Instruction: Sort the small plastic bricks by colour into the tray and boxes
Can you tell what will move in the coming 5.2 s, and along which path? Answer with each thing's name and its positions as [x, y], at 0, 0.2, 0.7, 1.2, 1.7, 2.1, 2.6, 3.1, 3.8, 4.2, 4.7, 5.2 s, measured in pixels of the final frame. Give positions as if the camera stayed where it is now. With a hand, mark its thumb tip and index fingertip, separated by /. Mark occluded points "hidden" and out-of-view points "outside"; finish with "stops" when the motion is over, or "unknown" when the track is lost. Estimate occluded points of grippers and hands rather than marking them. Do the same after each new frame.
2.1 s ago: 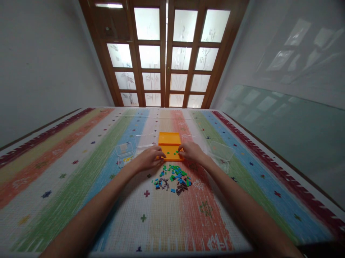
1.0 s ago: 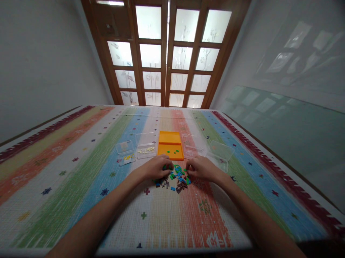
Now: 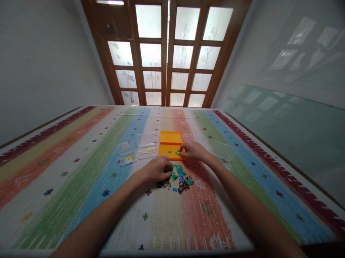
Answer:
small green brick: [171, 170] [172, 170] [165, 151] [166, 150] hidden hidden hidden hidden hidden hidden hidden hidden
small green brick: hidden hidden [177, 165] [175, 164] [176, 162] [177, 162] [175, 151] [174, 149] hidden hidden hidden hidden
small green brick: hidden hidden hidden hidden [173, 163] [169, 156] [164, 151] [164, 149] [165, 151] [165, 151] [165, 151] hidden
small green brick: hidden hidden hidden hidden hidden hidden hidden [167, 166] [169, 165] [169, 166] [175, 152] [177, 152]
small green brick: hidden hidden hidden hidden hidden hidden hidden hidden hidden [162, 163] [163, 163] [165, 152]
left hand: [170, 174]/[172, 174] [171, 172]/[172, 174] [164, 151]/[165, 152] [164, 150]/[167, 151] [172, 165]/[175, 167] [167, 158]/[168, 160] [161, 151]/[163, 154] [162, 150]/[164, 151] [160, 166]/[163, 169] [159, 165]/[163, 167] [160, 164]/[162, 168] [163, 153]/[165, 155]
right hand: [183, 155]/[180, 153] [180, 163]/[177, 163] [181, 165]/[178, 166] [178, 164]/[175, 166] [178, 166]/[175, 165] [179, 165]/[176, 166] [177, 153]/[174, 153] [175, 149]/[173, 150] [172, 165]/[168, 166] [173, 167]/[169, 168] [177, 153]/[175, 154] [180, 152]/[177, 152]

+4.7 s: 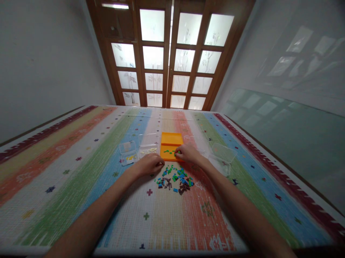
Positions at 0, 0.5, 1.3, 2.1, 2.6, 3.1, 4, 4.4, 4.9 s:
small green brick: [163, 164] [166, 153] hidden [164, 150] [165, 151] hidden hidden hidden hidden
small green brick: hidden hidden hidden hidden [181, 168] [179, 169] [179, 167] [179, 164] [176, 152]
small green brick: hidden hidden hidden hidden hidden hidden [165, 169] [167, 163] [167, 154]
left hand: [161, 165]/[163, 169] [164, 153]/[166, 156] unknown
right hand: [178, 154]/[175, 155] [181, 153]/[177, 153] [181, 159]/[179, 159] [182, 149]/[180, 149] [183, 168]/[180, 170] [183, 170]/[179, 172] [182, 168]/[178, 169] [181, 167]/[178, 167] [178, 152]/[176, 152]

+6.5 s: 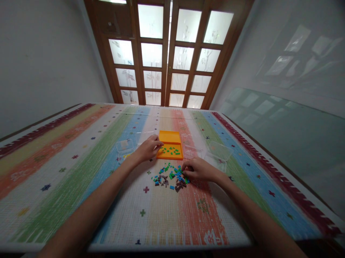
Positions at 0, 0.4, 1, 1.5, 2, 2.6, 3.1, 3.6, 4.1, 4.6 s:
small green brick: [183, 171] [182, 170] [178, 148] [177, 147] [177, 148] [177, 147] [177, 147] [178, 146] hidden hidden
small green brick: hidden hidden hidden hidden [166, 169] [165, 164] [160, 155] [162, 150] stops
left hand: [160, 147]/[164, 148] [163, 166]/[165, 168] [165, 169]/[165, 173] [166, 170]/[165, 172] [165, 169]/[166, 171] [163, 166]/[164, 167] [159, 158]/[161, 158] [159, 152]/[162, 151] stops
right hand: [186, 173]/[182, 174] [184, 172]/[182, 174] [179, 147]/[179, 147] [179, 146]/[178, 146] [178, 148]/[177, 148] [178, 148]/[177, 147] [179, 148]/[177, 147] [181, 146]/[177, 145] [182, 162]/[180, 163] [176, 165]/[173, 165]

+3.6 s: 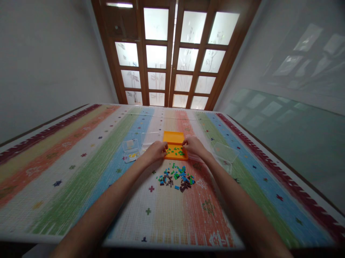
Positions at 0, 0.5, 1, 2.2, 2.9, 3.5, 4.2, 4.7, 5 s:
small green brick: hidden hidden [177, 165] [175, 164] [176, 162] [173, 149] hidden hidden hidden
small green brick: hidden hidden hidden hidden [168, 164] [168, 164] [169, 152] stops
left hand: [163, 153]/[166, 151] [163, 151]/[166, 150] [163, 150]/[167, 150] [167, 165]/[169, 168] [167, 164]/[167, 168] [167, 165]/[168, 169] [167, 153]/[168, 155] [167, 151]/[169, 153] [166, 151]/[168, 153]
right hand: [185, 147]/[182, 146] [187, 162]/[184, 163] [180, 165]/[177, 166] [179, 166]/[173, 166] [178, 163]/[175, 164] [174, 148]/[173, 149] [178, 166]/[172, 166] stops

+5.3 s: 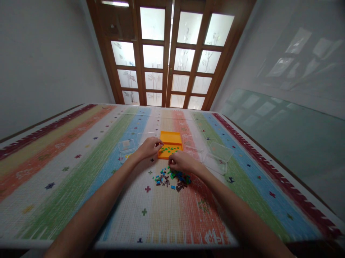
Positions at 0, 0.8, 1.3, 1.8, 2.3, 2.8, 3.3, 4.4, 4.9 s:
small green brick: [170, 165] [172, 166] [174, 165] [172, 164] [175, 151] [176, 150] hidden hidden hidden
left hand: [161, 146]/[163, 147] [165, 166]/[169, 170] [166, 165]/[169, 169] [167, 166]/[170, 169] [168, 165]/[168, 168] [168, 165]/[169, 169] [166, 153]/[166, 156] [164, 162]/[167, 165] [166, 165]/[167, 169]
right hand: [173, 165]/[169, 166] [175, 168]/[171, 167] [178, 167]/[174, 167] [175, 167]/[172, 167] [176, 151]/[174, 151] [179, 150]/[175, 150] [178, 156]/[176, 157] [174, 151]/[173, 150] [178, 165]/[176, 165]

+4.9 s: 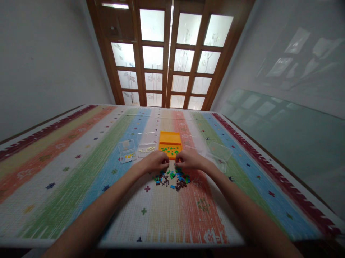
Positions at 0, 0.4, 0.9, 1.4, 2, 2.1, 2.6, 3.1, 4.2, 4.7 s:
small green brick: [168, 163] [168, 152] [165, 150] hidden hidden hidden hidden hidden hidden hidden
left hand: [166, 165]/[166, 169] [166, 154]/[167, 156] [163, 151]/[166, 153] [159, 165]/[163, 167] [161, 173]/[163, 175] [161, 173]/[164, 174] [160, 168]/[161, 171] [160, 165]/[159, 169] stops
right hand: [178, 164]/[176, 165] [178, 166]/[176, 167] [183, 167]/[178, 168] [180, 166]/[177, 167] [179, 163]/[178, 164] [179, 163]/[178, 165] [179, 163]/[179, 165] [179, 165]/[177, 165] [185, 160]/[182, 161] [186, 169]/[179, 169]

